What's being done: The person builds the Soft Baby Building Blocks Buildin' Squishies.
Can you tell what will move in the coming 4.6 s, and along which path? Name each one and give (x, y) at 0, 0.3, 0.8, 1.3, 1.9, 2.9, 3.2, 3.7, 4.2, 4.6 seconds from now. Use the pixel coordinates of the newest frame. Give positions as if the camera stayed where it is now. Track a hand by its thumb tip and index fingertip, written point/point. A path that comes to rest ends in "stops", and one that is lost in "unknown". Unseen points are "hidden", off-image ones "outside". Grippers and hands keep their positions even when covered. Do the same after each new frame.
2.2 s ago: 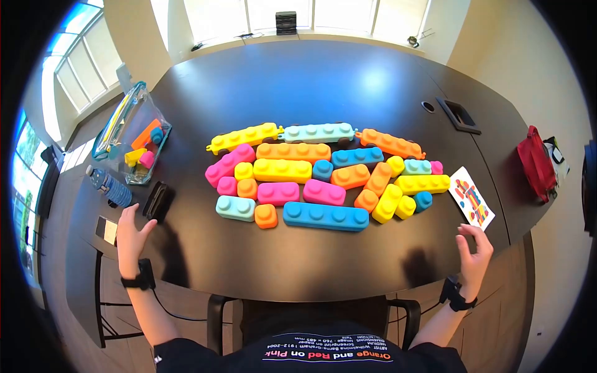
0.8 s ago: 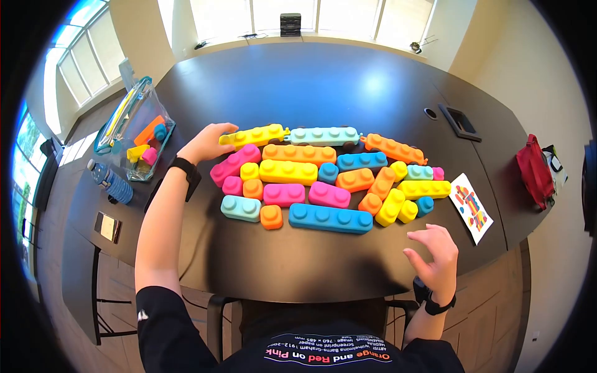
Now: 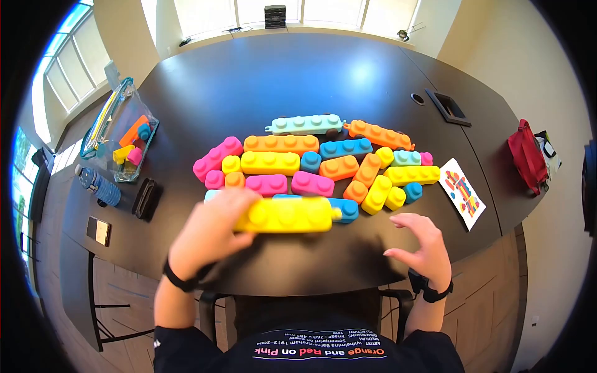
yellow wheeled base block: (278, 215) (317, 245) (319, 244) (319, 243) (323, 243) (321, 243) (322, 243) (319, 239) stops
pink one-stud block: (215, 180) (215, 180) (215, 180) (215, 180) (214, 181) (285, 240) (285, 240) (284, 235) (284, 236) (279, 239)
left hand: (246, 231)/(255, 195) (289, 256)/(299, 229) (292, 259)/(295, 227) (290, 259)/(292, 232) (211, 183)/(213, 168) (284, 248)/(288, 229) (286, 246)/(288, 229) (291, 249)/(290, 224) (292, 246)/(290, 223) (232, 183)/(224, 159)
right hand: (385, 248)/(396, 216) (357, 260)/(354, 234) (360, 246)/(356, 230) (359, 246)/(357, 231) (362, 246)/(360, 230) (360, 246)/(358, 231) (360, 246)/(358, 230) stops

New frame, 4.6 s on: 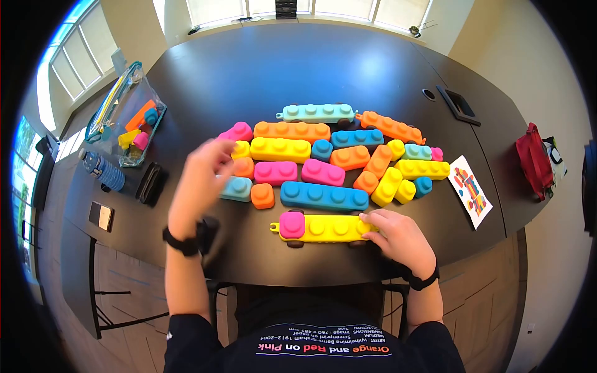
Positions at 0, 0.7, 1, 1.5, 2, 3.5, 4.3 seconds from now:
yellow wheeled base block: (328, 228) (328, 232) (328, 232) (326, 240) stops
pink three-stud block: (232, 136) (284, 165) (334, 214) (342, 226) stops
yellow one-stud block: (241, 150) (241, 150) (241, 150) (241, 150) (241, 150) (235, 148) (314, 223)
left hand: (242, 168)/(234, 143) (250, 189)/(258, 151) (304, 234)/(316, 195) (289, 231)/(294, 211) (290, 230)/(295, 212) (230, 154)/(233, 136) (305, 239)/(324, 211)
right hand: (367, 233)/(365, 217) (374, 216)/(380, 181) (363, 227)/(366, 195) (363, 235)/(365, 210) (355, 234)/(352, 212) (365, 233)/(364, 211) (362, 232)/(360, 210)

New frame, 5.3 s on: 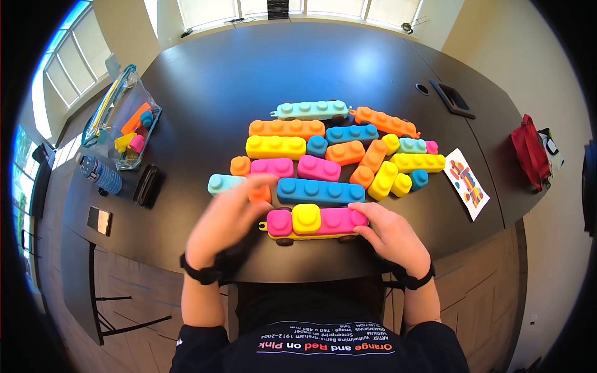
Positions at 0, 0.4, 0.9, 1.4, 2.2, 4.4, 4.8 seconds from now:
mint two-stud block: (224, 184) (226, 187) (334, 199) (348, 215) (346, 216) hidden (346, 219)
orange one-stud block: (260, 194) (260, 194) (260, 194) (260, 194) (260, 194) (260, 194) (308, 176)
left hand: (266, 212)/(270, 178) (214, 198)/(220, 169) (314, 216)/(328, 174) (295, 231)/(299, 201) (291, 230)/(296, 201) (256, 203)/(253, 180) (295, 191)/(295, 159)
right hand: (356, 226)/(354, 204) (355, 227)/(353, 205) (352, 219)/(352, 178) (364, 225)/(365, 198) (356, 227)/(360, 201) unknown

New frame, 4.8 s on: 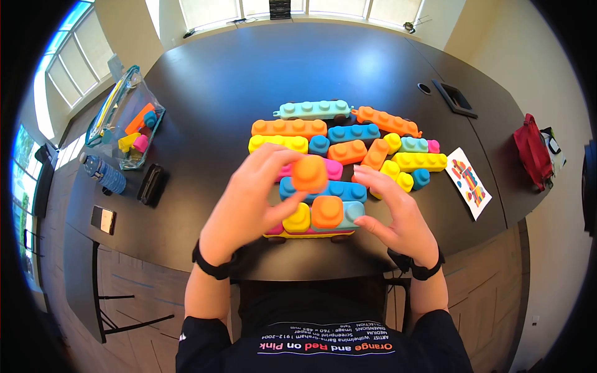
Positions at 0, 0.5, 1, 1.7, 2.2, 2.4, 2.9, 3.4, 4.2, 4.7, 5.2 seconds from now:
yellow wheeled base block: (309, 236) (311, 236) (314, 237) (304, 236) (278, 220) (220, 177) (220, 172) (221, 166) stops
pink three-stud block: hidden hidden hidden (315, 233) (279, 214) (217, 169) (218, 163) (220, 156) (224, 150) stops
yellow one-stud block: (297, 218) (297, 218) (297, 218) (292, 216) (232, 211) (183, 173) (189, 167) (195, 158) stops
mint two-stud block: (347, 217) (346, 220) (341, 228) (334, 228) (280, 212) (221, 157) (221, 153) (224, 145) stops
orange one-stud block: (326, 212) (327, 212) (326, 211) (326, 210) (258, 198) (194, 149) (199, 146) (206, 135) (208, 131) stops
orange one-stud block: (309, 174) (366, 195) (357, 209) (355, 208) (293, 184) (217, 131) (218, 131) (225, 122) stops
mint wheeled base block: (314, 110) (314, 110) (314, 110) (314, 110) (314, 110) (314, 110) (314, 110) (314, 110) (314, 110) (312, 109) (312, 96)
left hand: (297, 189)/(296, 158) (325, 228)/(330, 186) (324, 228)/(321, 191) (289, 234)/(289, 203) (252, 225)/(238, 194) (204, 191)/(188, 166) (204, 186)/(191, 162) (208, 177)/(194, 154) (227, 181)/(213, 161) (265, 208)/(258, 192) (261, 211)/(254, 194)
right hand: (354, 216)/(354, 176) (368, 212)/(374, 175) (358, 225)/(363, 196) (353, 227)/(351, 199) (358, 226)/(357, 192) (364, 224)/(362, 195) (362, 224)/(359, 203) (365, 226)/(361, 205) (391, 211)/(390, 187) (338, 109)/(331, 97) (335, 105)/(324, 88)

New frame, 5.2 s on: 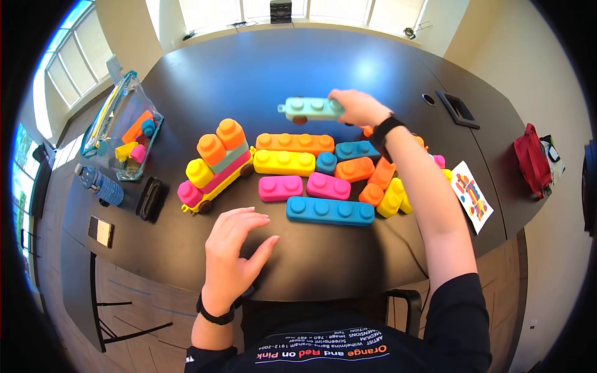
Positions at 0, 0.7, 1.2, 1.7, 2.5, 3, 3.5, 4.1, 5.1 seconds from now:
mint wheeled base block: (319, 109) (335, 248) (341, 250) (341, 250) (340, 252) (346, 265) (346, 265) (346, 265) (351, 262)
orange four-stud block: (295, 143) (295, 143) (295, 143) (295, 143) (297, 142) (344, 198) (338, 241) stops
left hand: (270, 236)/(263, 220) (308, 264)/(311, 230) (304, 258)/(309, 238) unknown
right hand: (342, 119)/(331, 101) (360, 258)/(352, 231) (369, 254)/(370, 236) (369, 251)/(373, 239) (369, 252)/(372, 236) (379, 229)/(397, 187) (375, 251)/(378, 221) (375, 250)/(377, 227) (375, 246)/(377, 226)

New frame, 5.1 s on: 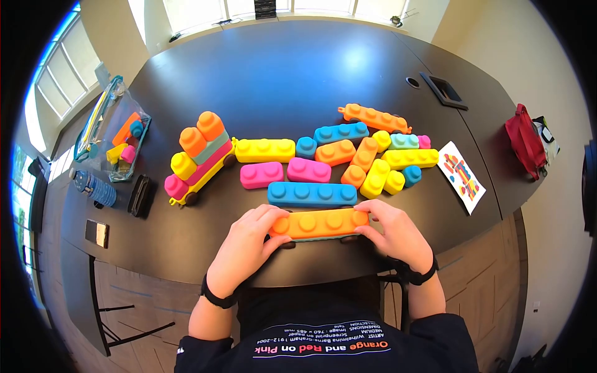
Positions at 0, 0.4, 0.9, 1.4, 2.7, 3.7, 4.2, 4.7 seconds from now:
mint wheeled base block: (319, 238) (313, 242) (314, 242) (312, 241) (319, 242) (307, 243) (304, 243) (309, 245)
orange four-stud block: (320, 224) (318, 224) (318, 225) (316, 225) (319, 224) (317, 224) (316, 224) (318, 237)
blue one-stud block: (305, 147) (305, 147) (308, 143) (267, 219) (280, 224) stops
yellow three-stud block: (265, 150) (265, 150) (265, 150) (265, 150) (265, 150) (262, 152) (302, 162) (327, 222)
left hand: (286, 235)/(284, 213) (282, 185)/(281, 168) (303, 143)/(304, 129) (265, 225)/(269, 201) (289, 236)/(286, 207) stops
right hand: (358, 227)/(359, 207) (357, 227)/(358, 206) (356, 227)/(359, 209) (355, 228)/(356, 208) (354, 227)/(358, 208) (285, 150)/(289, 138) (344, 160)/(344, 144) (355, 220)/(354, 198)

